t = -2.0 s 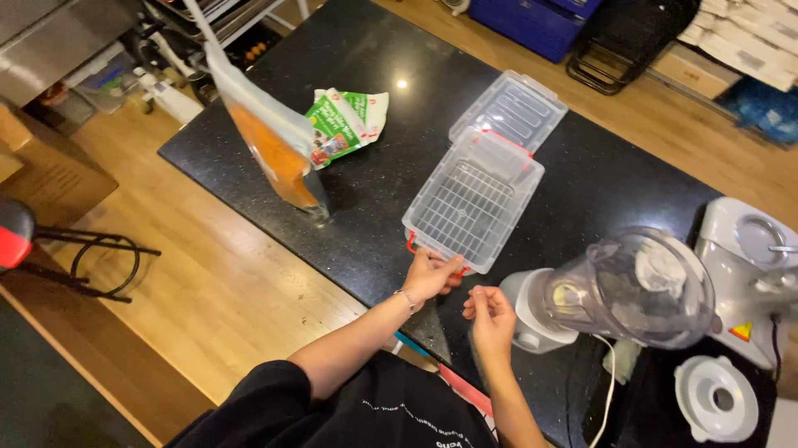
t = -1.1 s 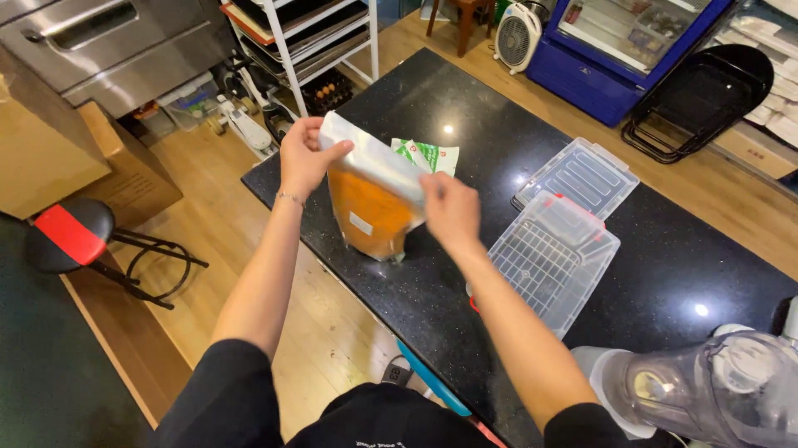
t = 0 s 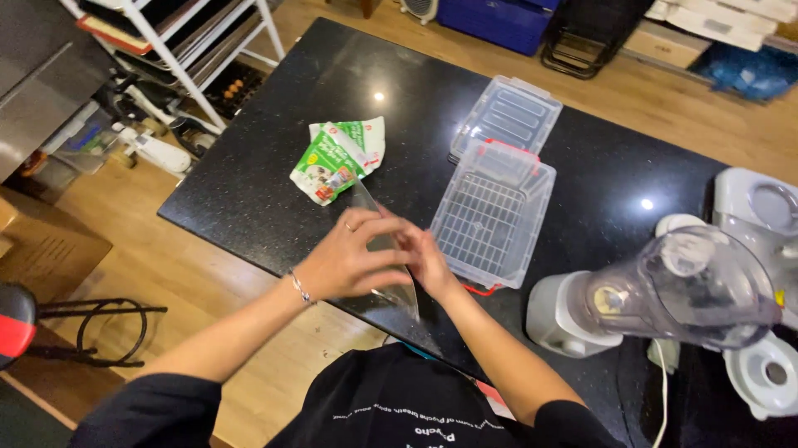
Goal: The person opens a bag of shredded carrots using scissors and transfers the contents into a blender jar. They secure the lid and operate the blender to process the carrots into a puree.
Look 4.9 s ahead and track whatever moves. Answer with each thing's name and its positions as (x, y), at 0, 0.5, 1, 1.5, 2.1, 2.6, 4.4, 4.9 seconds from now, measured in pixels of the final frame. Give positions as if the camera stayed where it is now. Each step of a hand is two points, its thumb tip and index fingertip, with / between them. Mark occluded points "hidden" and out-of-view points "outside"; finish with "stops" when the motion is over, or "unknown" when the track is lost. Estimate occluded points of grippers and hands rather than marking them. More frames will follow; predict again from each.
foil pouch of shredded carrots: (380, 255) (356, 230) (358, 232) (358, 233) (355, 236) (356, 233) hidden hidden
left hand: (410, 280)/(415, 258) (376, 200)/(368, 198) (423, 185)/(414, 192) (419, 181)/(412, 192) (412, 189)/(395, 191) (411, 175)/(403, 190) unknown
right hand: (432, 229)/(381, 212) (419, 203)/(405, 207) (423, 194)/(412, 210) (423, 192)/(412, 213) (411, 190)/(405, 208) (413, 185)/(410, 205) (477, 335)/(476, 310) outside

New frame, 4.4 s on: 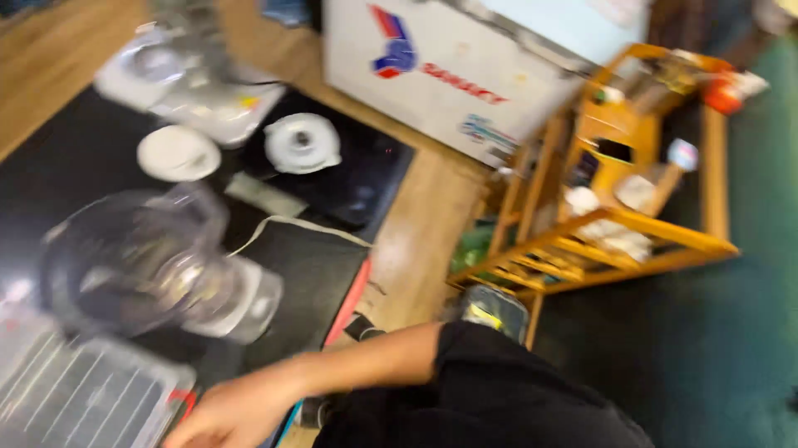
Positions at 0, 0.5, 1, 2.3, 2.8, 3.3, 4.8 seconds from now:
black and yellow scissors: hidden (678, 66) (674, 65) (684, 64) hidden hidden outside
right hand: outside (590, 77)/(596, 79) (679, 82)/(686, 63) (696, 63)/(706, 52) unknown

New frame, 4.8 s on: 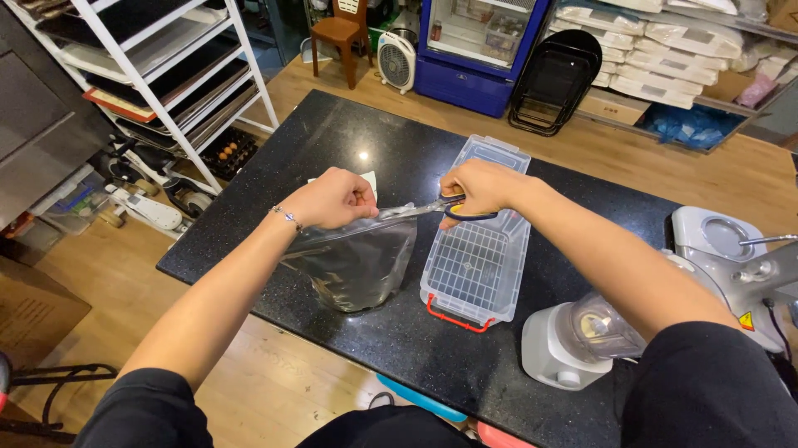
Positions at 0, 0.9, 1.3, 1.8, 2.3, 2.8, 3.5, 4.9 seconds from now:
foil pouch of shredded carrots: (352, 259) (348, 264) (350, 264) (348, 275) stops
black and yellow scissors: (439, 208) (400, 223) (364, 224) (323, 229) (409, 133) outside hidden hidden
thin foil strip from the pouch top: hidden hidden (359, 177) (325, 130) (229, 124) (601, 203) outside hidden
left hand: (372, 214)/(367, 213) (372, 215)/(367, 217) (349, 187)/(351, 185) (322, 140)/(322, 140) (186, 104)/(192, 113) (598, 230)/(587, 226) outside unknown
right hand: (447, 230)/(465, 203) (389, 247)/(410, 220) (356, 251)/(379, 217) (307, 258)/(325, 215) (390, 163)/(440, 118) unknown

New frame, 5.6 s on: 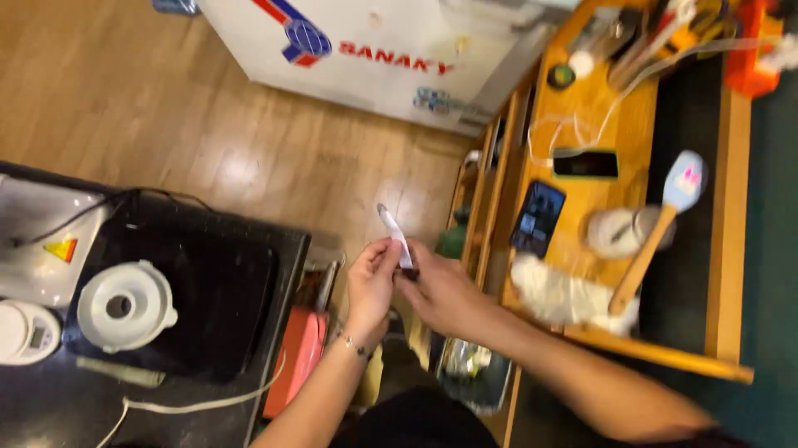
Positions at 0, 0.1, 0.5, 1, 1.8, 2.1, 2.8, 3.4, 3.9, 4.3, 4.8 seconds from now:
thin foil strip from the pouch top: (395, 236) (396, 266) hidden hidden hidden hidden hidden hidden hidden hidden hidden
left hand: (397, 245)/(400, 244) (398, 273)/(400, 272) (389, 360)/(390, 357) outside outside outside outside outside outside outside outside
right hand: (396, 286)/(397, 246) (399, 295)/(395, 282) (453, 370)/(460, 374) (333, 391)/(340, 396) outside outside outside outside outside outside outside

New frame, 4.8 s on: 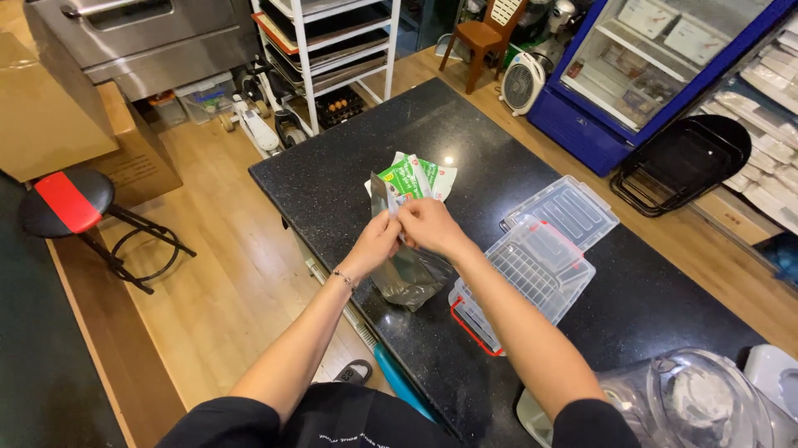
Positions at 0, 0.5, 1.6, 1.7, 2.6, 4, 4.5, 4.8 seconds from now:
foil pouch of shredded carrots: (404, 261) (397, 257) (408, 245) (410, 245) (406, 244) (411, 255) (421, 242) (435, 228)
left hand: (399, 221)/(405, 230) (388, 221)/(399, 233) (385, 193)/(375, 199) (390, 199)/(380, 200) (420, 300)/(393, 241) (414, 300)/(397, 243) (431, 309)/(390, 232) (434, 278)/(407, 234)
right hand: (401, 216)/(401, 231) (389, 212)/(393, 234) (437, 226)/(446, 223) (435, 222)/(446, 205) (441, 254)/(436, 245) (432, 286)/(424, 281) (436, 284)/(438, 271) (447, 271)/(449, 260)

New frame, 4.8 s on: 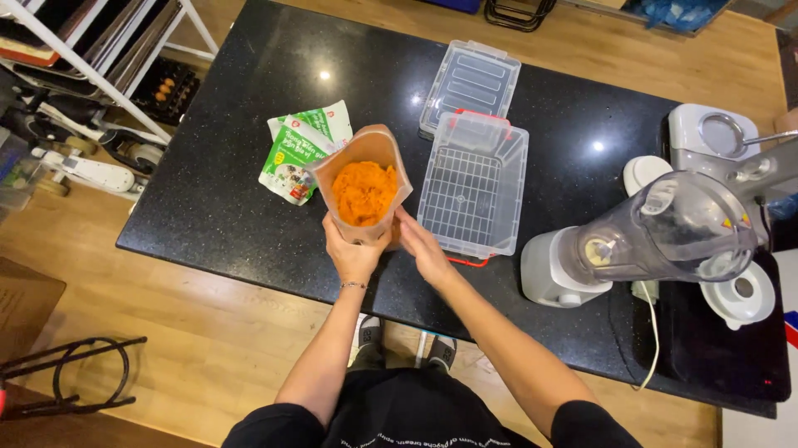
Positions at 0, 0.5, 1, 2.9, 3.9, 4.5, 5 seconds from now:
clear plastic box with red handles: (473, 187) (474, 182) (476, 166) (515, 196) hidden hidden hidden
foil pouch of shredded carrots: (363, 187) (363, 182) (363, 182) (442, 257) hidden hidden hidden
left hand: (392, 231)/(338, 206) (386, 239)/(328, 199) (383, 243)/(327, 194) unknown
right hand: (401, 223)/(395, 206) (475, 235)/(461, 252) (481, 215)/(475, 228) (560, 353)/(558, 345) outside outside outside

